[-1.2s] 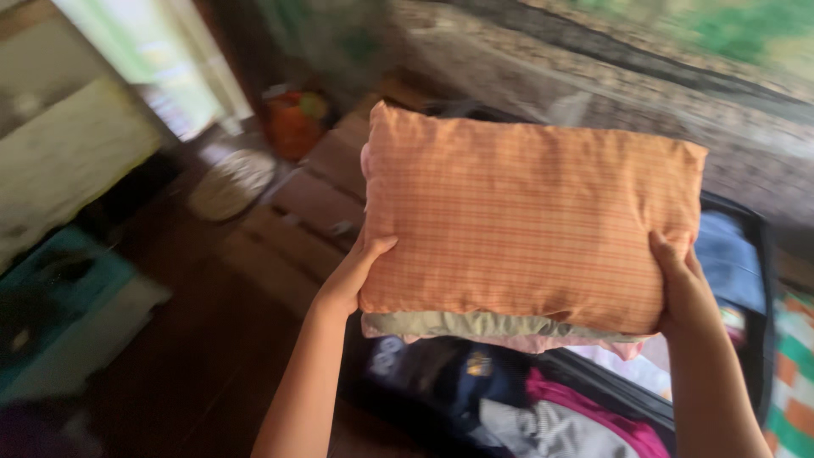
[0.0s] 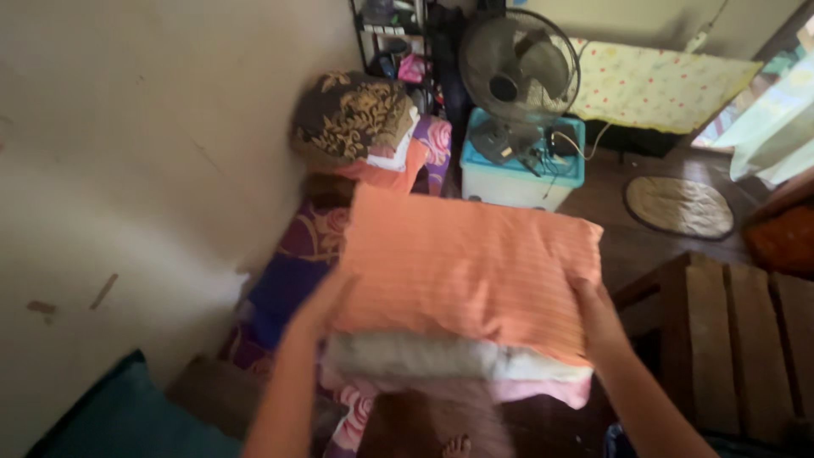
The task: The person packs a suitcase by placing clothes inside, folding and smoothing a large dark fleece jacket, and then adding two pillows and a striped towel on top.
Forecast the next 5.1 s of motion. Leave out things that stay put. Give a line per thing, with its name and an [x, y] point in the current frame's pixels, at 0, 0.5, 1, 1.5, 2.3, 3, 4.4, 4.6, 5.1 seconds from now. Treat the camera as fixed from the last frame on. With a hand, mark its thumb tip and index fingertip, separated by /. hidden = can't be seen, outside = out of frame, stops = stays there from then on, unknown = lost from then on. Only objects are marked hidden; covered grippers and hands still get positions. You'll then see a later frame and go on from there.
stack of pillows with orange plaid top: [464, 286] [407, 198] [450, 239] hidden hidden hidden hidden hidden hidden
left hand: [356, 269]/[364, 260] [394, 200]/[395, 191] [642, 304]/[649, 301] outside outside outside outside outside outside
right hand: [567, 275]/[565, 266] [518, 249]/[519, 239] outside outside unknown

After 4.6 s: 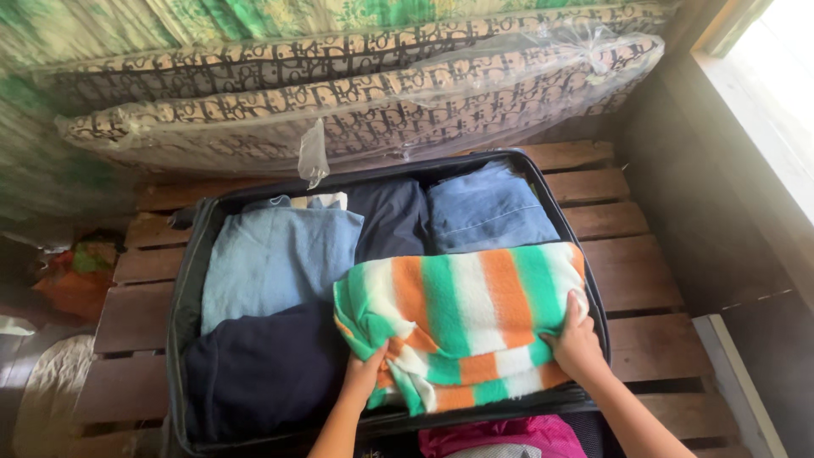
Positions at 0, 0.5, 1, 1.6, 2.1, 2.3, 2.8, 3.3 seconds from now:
left hand: [385, 344]/[385, 338] [380, 349]/[380, 349] [396, 352]/[390, 356] [415, 394]/[405, 320] [393, 305]/[349, 279] [407, 303]/[362, 273] [384, 292]/[360, 271] [398, 337]/[389, 304]
right hand: [539, 336]/[572, 291] [547, 336]/[572, 300] [504, 386]/[542, 304] [528, 378]/[566, 310] [528, 282]/[555, 253] [514, 275]/[541, 242] [511, 276]/[543, 246] [486, 302]/[509, 263]

